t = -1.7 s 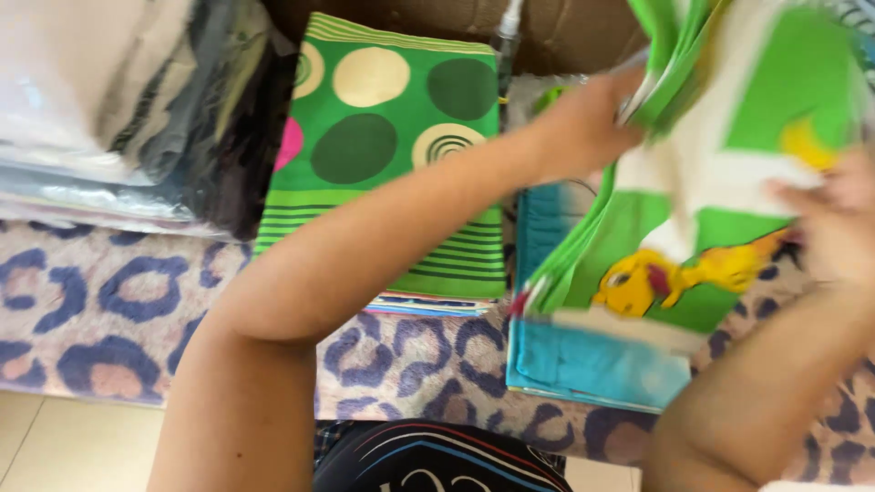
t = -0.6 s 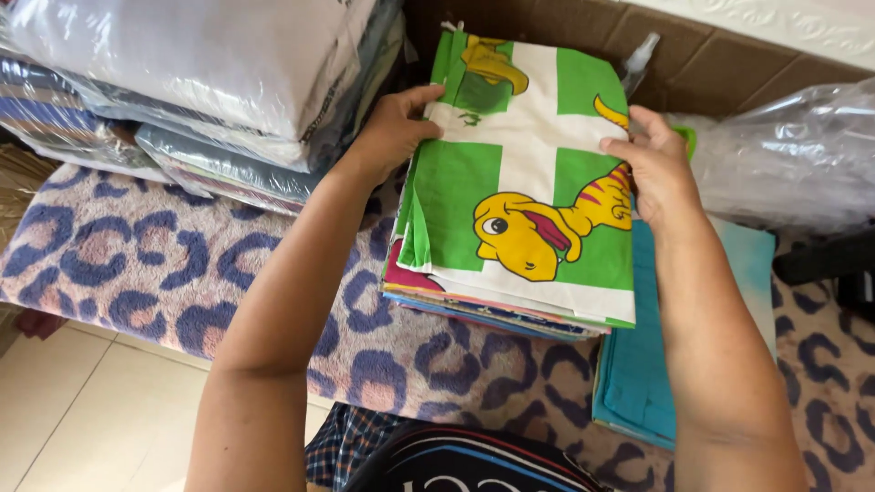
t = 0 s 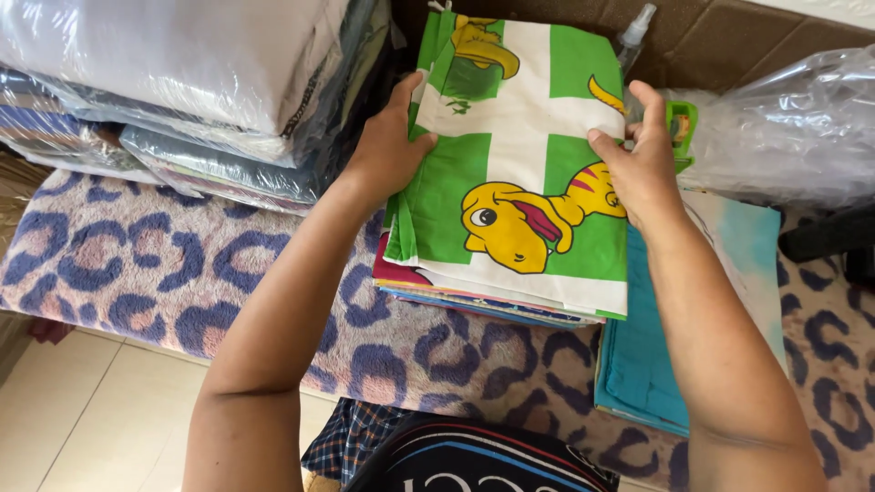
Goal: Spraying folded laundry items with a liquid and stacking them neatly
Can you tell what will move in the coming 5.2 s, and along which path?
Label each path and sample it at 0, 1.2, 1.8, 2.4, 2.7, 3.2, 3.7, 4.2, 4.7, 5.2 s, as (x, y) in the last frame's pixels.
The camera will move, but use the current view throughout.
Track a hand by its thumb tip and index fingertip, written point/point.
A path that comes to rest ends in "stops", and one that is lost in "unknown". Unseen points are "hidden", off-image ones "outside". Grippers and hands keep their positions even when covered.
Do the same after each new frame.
turquoise cloth with window print: (649, 321) (649, 321) (649, 321) (649, 321) (649, 321) (649, 321) (649, 321) (649, 321) (649, 321) (743, 323)
small clear spray bottle: (630, 44) (630, 44) (636, 48) (671, 152) (625, 235) (651, 81) (636, 52) (630, 47) stops
left hand: (433, 135)/(419, 67) (496, 113)/(489, 68) (416, 52)/(422, 48) (412, 44)/(428, 44) (411, 47)/(426, 47) (413, 50)/(427, 51) (417, 51)/(425, 52) (450, 88)/(429, 42) (733, 341)/(719, 262) (744, 299)/(728, 240)
right hand: (592, 133)/(633, 82) (604, 69)/(644, 38) (614, 54)/(668, 28) (655, 123)/(686, 44) (575, 211)/(577, 155) (631, 62)/outside (607, 53)/(642, 31) (733, 185)/(751, 163) (753, 238)/(780, 234) (774, 283)/(764, 276)

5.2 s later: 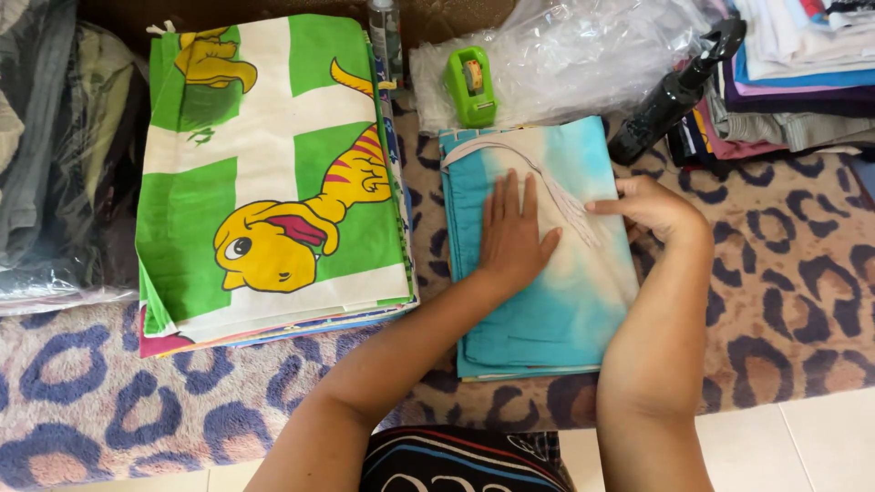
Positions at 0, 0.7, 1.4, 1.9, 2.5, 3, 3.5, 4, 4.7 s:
turquoise cloth with window print: (547, 260) (531, 264) (378, 151) (279, 179) (271, 184) (275, 192) stops
left hand: (561, 231)/(529, 179) (509, 191)/(520, 190) (111, 21)/(216, 30) (154, 131)/(180, 117) (162, 156)/(144, 109) (223, 44)/outside (224, 113)/(182, 77) (221, 201)/(146, 142) (251, 85)/(210, 55)
right hand: (593, 202)/(590, 197) (559, 191)/(538, 174) (490, 45)/outside (329, 105)/(323, 81) (330, 118)/(328, 77) (272, 41)/outside (282, 90)/(312, 40) (293, 177)/(306, 106) (293, 71)/(330, 34)

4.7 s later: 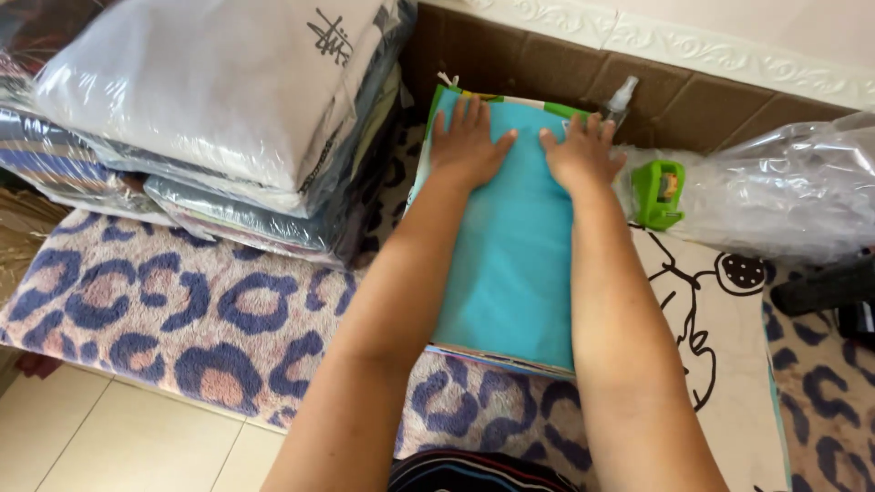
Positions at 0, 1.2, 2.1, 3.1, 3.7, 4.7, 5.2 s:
white Snoopy-print cloth: (704, 355) (704, 355) (704, 355) (704, 355) (704, 355) (709, 368) (827, 321)
small clear spray bottle: (617, 105) (639, 157) (638, 135) (612, 100) stops
left hand: (510, 133)/(479, 100) (410, 100)/(426, 102) (411, 99)/(428, 107) (444, 120)/(440, 116) (759, 342)/(724, 288) (708, 281)/(717, 285) outside
right hand: (541, 133)/(577, 113) (626, 130)/(658, 69) (616, 120)/(650, 70) (734, 271)/(760, 264) (753, 291)/(763, 283) (783, 279)/(787, 265) (812, 272)/(812, 248)

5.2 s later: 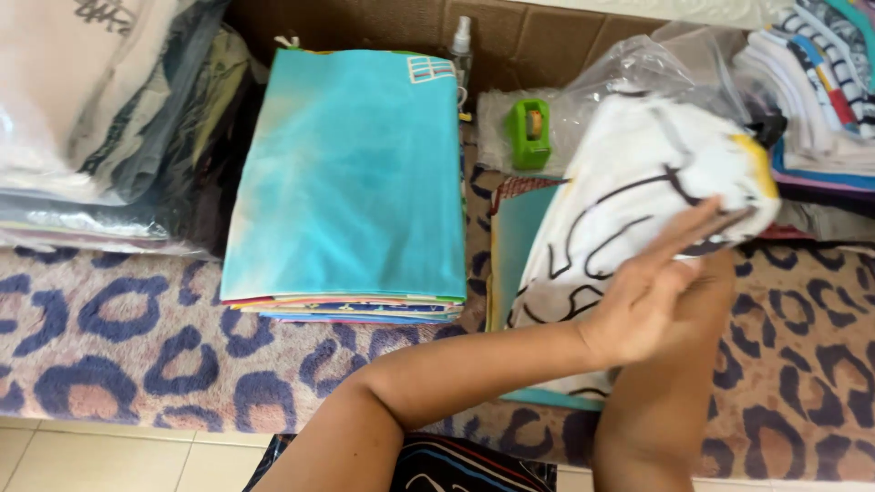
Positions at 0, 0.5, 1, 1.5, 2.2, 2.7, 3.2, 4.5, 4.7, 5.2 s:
white Snoopy-print cloth: (629, 219) (605, 190) (415, 131) (400, 177) (365, 174) (365, 176) (367, 188) stops
left hand: (684, 260)/(713, 215) outside outside (293, 93)/(301, 52) (240, 210)/(255, 157) (233, 233)/(236, 167) (359, 71)/(324, 33) (336, 28)/(312, 8) (354, 74)/(323, 40) (318, 90)/(294, 55)
right hand: (643, 183)/(642, 161) (615, 12)/outside outside (423, 96)/(417, 61) (429, 197)/(435, 125) (422, 212)/(432, 138) (369, 88)/(388, 61) (368, 34)/(387, 8) (367, 77)/(391, 52) (417, 65)/(447, 43)

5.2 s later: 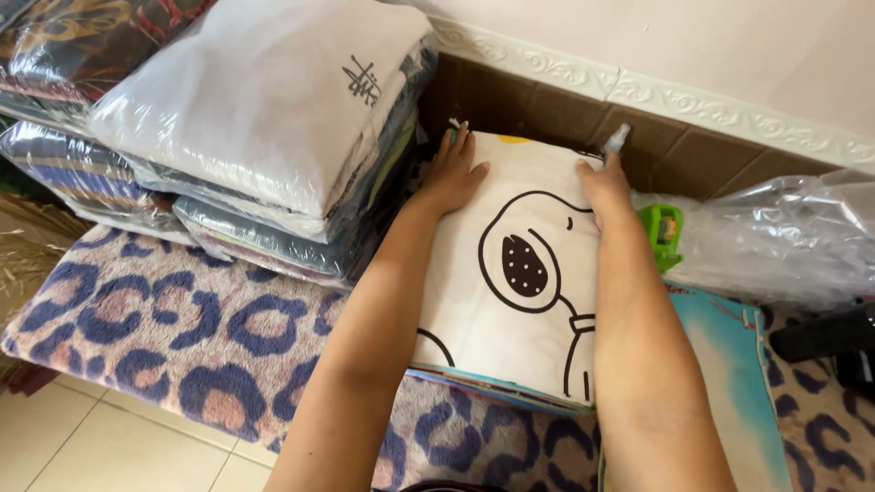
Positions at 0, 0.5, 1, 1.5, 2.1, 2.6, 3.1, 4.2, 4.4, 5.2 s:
turquoise cloth with cloud and tower print: (725, 390) (725, 390) (725, 390) (725, 390) (725, 390) (725, 390) (725, 390) (734, 425) (762, 430) (756, 425)
small clear spray bottle: (615, 142) (612, 144) (676, 147) (607, 269) (636, 228) (646, 167) (609, 167) (609, 167) (609, 167) hidden
left hand: (486, 167)/(469, 133) (433, 140)/(448, 144) (432, 143)/(447, 148) (436, 144)/(449, 147) (437, 145)/(451, 148) (440, 142)/(453, 145) (459, 159)/(463, 154) (659, 315)/(629, 294) (712, 320)/(721, 314) (706, 351)/(640, 331)
right hand: (577, 160)/(604, 145) (593, 152)/(627, 147) (698, 126)/(766, 72) (570, 260)/(569, 215) (595, 212)/(606, 171) (625, 160)/(664, 126) (659, 223)/(673, 203) (744, 347)/(754, 344) (760, 346)/(759, 330) (773, 351)/(770, 340)

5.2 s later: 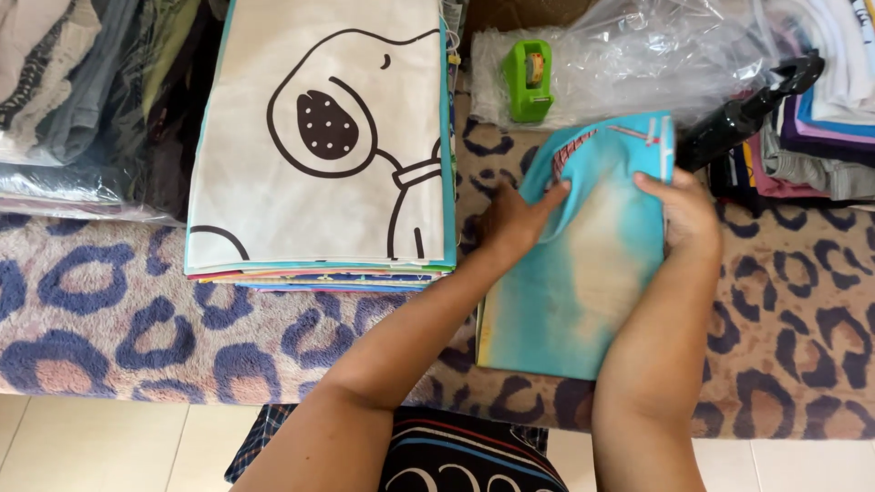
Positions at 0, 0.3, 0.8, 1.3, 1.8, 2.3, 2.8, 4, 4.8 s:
turquoise cloth with cloud and tower print: (588, 253) (622, 251) (643, 254) (582, 251) (583, 255) (584, 248) (586, 254) hidden (62, 116)
left hand: (563, 193)/(508, 189) (617, 344)/(638, 332) (607, 292)/(625, 257) (540, 186)/(503, 155) (579, 218)/(569, 210) (535, 143)/(532, 136) (523, 157)/(481, 122) outside (192, 112)/(170, 53)
right hand: (637, 178)/(637, 168) (646, 195)/(645, 188) (651, 189)/(647, 185) (643, 171)/(639, 170) (640, 178)/(638, 171) (639, 181)/(637, 171) (643, 170)/(640, 172) outside (430, 103)/(461, 41)

